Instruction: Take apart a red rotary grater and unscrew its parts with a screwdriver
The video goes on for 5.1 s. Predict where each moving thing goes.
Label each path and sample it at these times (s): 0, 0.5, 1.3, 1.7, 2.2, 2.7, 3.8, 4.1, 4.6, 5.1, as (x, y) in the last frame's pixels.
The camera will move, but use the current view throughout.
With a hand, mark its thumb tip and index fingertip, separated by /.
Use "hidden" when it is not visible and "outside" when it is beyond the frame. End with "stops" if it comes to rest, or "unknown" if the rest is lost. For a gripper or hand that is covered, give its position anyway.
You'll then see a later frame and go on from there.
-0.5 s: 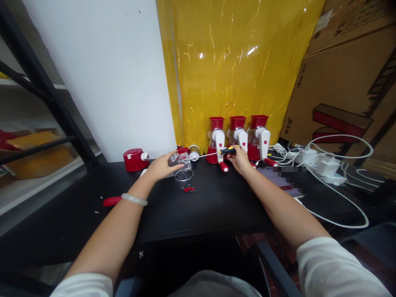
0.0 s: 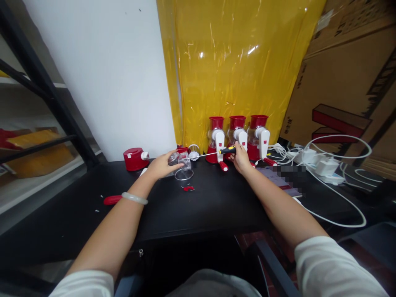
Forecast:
right hand: (235, 139)/(234, 146) (234, 144)/(235, 147) (234, 148)/(234, 144) (233, 141)/(234, 145) (233, 146)/(234, 144) (236, 139)/(233, 147) (234, 142)/(233, 146) (236, 145)/(234, 145) (234, 141)/(234, 146) (236, 148)/(235, 145)

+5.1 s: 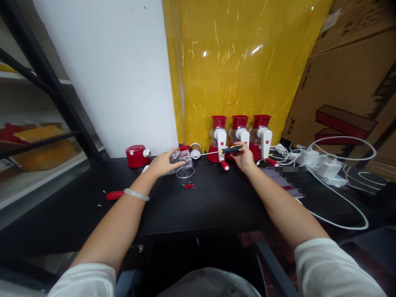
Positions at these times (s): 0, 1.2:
right hand: (238, 147)/(237, 145) (242, 139)/(235, 148)

